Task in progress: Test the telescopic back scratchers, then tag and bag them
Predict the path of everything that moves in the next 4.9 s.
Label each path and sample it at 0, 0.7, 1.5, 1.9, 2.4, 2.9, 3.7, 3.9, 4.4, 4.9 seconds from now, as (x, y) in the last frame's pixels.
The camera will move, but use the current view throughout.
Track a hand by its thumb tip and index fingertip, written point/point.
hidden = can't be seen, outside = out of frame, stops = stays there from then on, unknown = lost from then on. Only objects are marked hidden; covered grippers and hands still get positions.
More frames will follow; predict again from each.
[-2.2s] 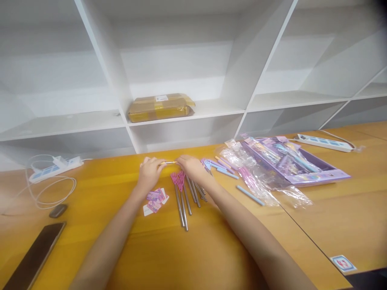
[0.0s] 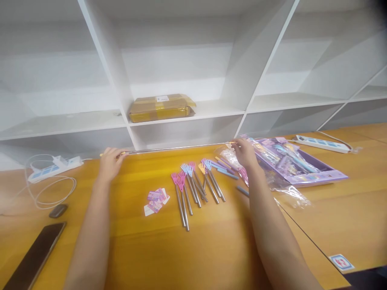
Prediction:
yellow telescopic back scratcher: (169, 149) (166, 149) (166, 149) (167, 152) (164, 163) (165, 166) (163, 163) (165, 164) (165, 164) (161, 155)
left hand: (126, 153)/(128, 153) (124, 153)/(127, 153) (141, 152)/(142, 152) (150, 154)/(151, 154) (167, 163)/(167, 164) (171, 166)/(170, 168) (167, 163)/(167, 164) (169, 165)/(168, 165) (169, 165)/(169, 165) (147, 155)/(148, 157)
right hand: (233, 143)/(229, 143) (231, 146)/(225, 143) (214, 144)/(211, 144) (204, 148)/(201, 147) (183, 163)/(179, 162) (179, 167)/(175, 168) (179, 163)/(177, 164) (178, 164)/(176, 168) (178, 166)/(179, 170) (192, 156)/(185, 157)

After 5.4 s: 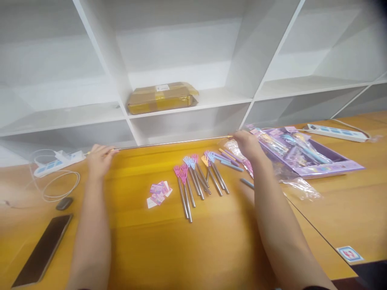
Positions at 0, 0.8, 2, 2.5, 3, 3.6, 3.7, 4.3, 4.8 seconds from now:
yellow telescopic back scratcher: (164, 143) (173, 137) (166, 136) (165, 143) (167, 157) (144, 158) (136, 160) (143, 159) (145, 158)
left hand: (116, 148)/(116, 150) (122, 145)/(122, 145) (120, 143)/(122, 145) (154, 147)/(155, 147) (168, 158)/(169, 159) (142, 168)/(145, 174) (138, 168)/(141, 172) (153, 172)/(151, 175) (149, 170)/(150, 176)
right hand: (233, 138)/(225, 138) (244, 130)/(246, 126) (241, 126)/(239, 126) (200, 135)/(196, 136) (180, 153)/(178, 155) (223, 164)/(219, 161) (235, 162)/(231, 161) (266, 167)/(272, 164) (283, 153)/(280, 154)

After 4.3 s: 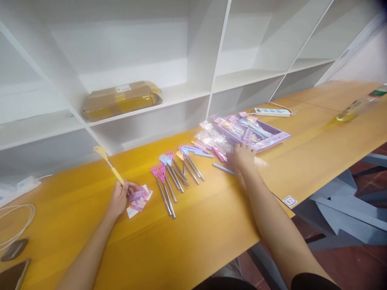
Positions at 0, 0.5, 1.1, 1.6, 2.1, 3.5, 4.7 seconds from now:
yellow telescopic back scratcher: (114, 170) (116, 168) (155, 177) (179, 188) (170, 183) (169, 192) (172, 189)
clear plastic bag: hidden (243, 151) (181, 169) (168, 191) (137, 188) (136, 184) (132, 193)
left hand: (128, 181)/(128, 185) (123, 181)/(126, 187) (155, 198)/(161, 210) (171, 204)/(175, 212) (158, 195)/(148, 185) (142, 192)/(143, 187) (149, 198)/(153, 190)
right hand: (230, 152)/(235, 148) (239, 138)/(237, 139) (184, 170)/(185, 170) (174, 197)/(169, 187) (178, 190)/(175, 195) (177, 195)/(176, 198) (178, 191)/(173, 190)

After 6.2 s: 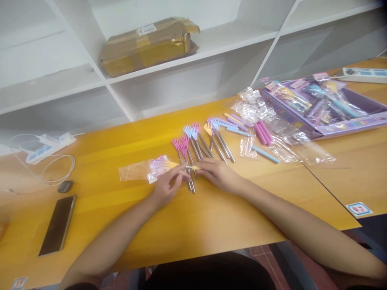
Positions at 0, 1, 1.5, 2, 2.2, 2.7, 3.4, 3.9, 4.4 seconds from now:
yellow telescopic back scratcher: (190, 168) (186, 176) (174, 173) (167, 193) (167, 192) (165, 193) (166, 191) (165, 175) (171, 168)
clear plastic bag: (150, 170) (158, 169) (147, 169) (160, 192) (161, 191) (162, 192) (162, 189) (161, 172) (166, 163)
left hand: (181, 178)/(186, 165) (183, 179)/(179, 192) (175, 173)/(173, 184) (199, 212)/(191, 214) (197, 212)/(190, 213) (196, 213)/(192, 213) (198, 228)/(197, 218) (175, 178)/(181, 177) (184, 176)/(185, 171)
right hand: (198, 171)/(192, 171) (195, 182)/(186, 176) (202, 181)/(193, 175) (198, 209)/(194, 203) (197, 203)/(192, 203) (197, 207)/(184, 196) (198, 199)/(194, 201) (202, 194)/(194, 197) (196, 199)/(195, 196)

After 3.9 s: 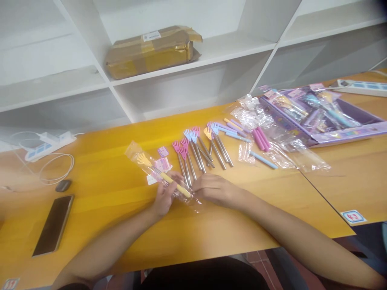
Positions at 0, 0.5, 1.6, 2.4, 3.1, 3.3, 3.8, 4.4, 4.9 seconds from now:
yellow telescopic back scratcher: (164, 176) (171, 170) (175, 169) (175, 168) (174, 173) (175, 174) (176, 175) (177, 170) (178, 171)
clear plastic bag: (161, 173) (166, 165) (169, 161) (169, 161) (165, 164) (165, 164) (166, 165) (172, 163) (173, 164)
left hand: (174, 181)/(180, 179) (183, 178)/(184, 174) (192, 198)/(193, 181) (192, 194)/(193, 181) (196, 195)/(194, 185) (196, 196)/(194, 186) (196, 195)/(195, 185) (192, 187)/(194, 179) (193, 188)/(195, 182)
right hand: (201, 196)/(193, 200) (195, 202)/(194, 199) (191, 195)/(192, 191) (191, 192)/(196, 186) (189, 191)/(198, 195) (190, 191)/(195, 197) (191, 185)/(194, 196) (193, 182)/(194, 194) (194, 185)/(197, 189)

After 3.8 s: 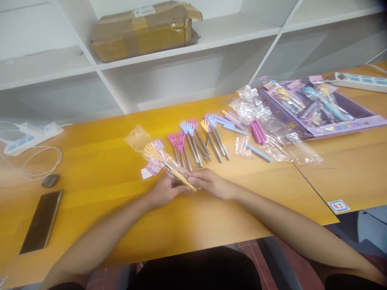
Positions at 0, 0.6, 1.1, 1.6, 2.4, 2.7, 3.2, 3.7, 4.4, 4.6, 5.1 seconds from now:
yellow telescopic back scratcher: (171, 169) (173, 164) (174, 165) (181, 185) (195, 225) (195, 224) (195, 224) (193, 223) (196, 224) stops
clear plastic bag: (161, 159) (167, 157) (168, 158) (179, 182) (193, 216) (193, 215) (193, 216) (192, 217) (194, 218) (194, 218) (192, 220)
small purple paper tag: (158, 144) (158, 144) (158, 144) (158, 144) (158, 144) (158, 144) (158, 142) (193, 160) (184, 186) (185, 183) (181, 192)
left hand: (192, 189)/(190, 179) (188, 181)/(189, 173) (189, 182)/(191, 176) (168, 164)/(172, 161) (184, 182)/(188, 177) (183, 181)/(186, 176) (182, 181)/(186, 176) (180, 180)/(184, 169) (179, 176)/(184, 167) (180, 174)/(184, 168) (177, 168)/(178, 170)
right hand: (187, 180)/(190, 190) (189, 176)/(190, 188) (190, 179)/(193, 183) (200, 209)/(202, 208) (179, 148)/(179, 150) (161, 148)/(151, 140) (162, 146)/(157, 140) (193, 161)/(191, 161) (188, 188)/(183, 186) (188, 185)/(185, 183) (186, 194)/(181, 194)

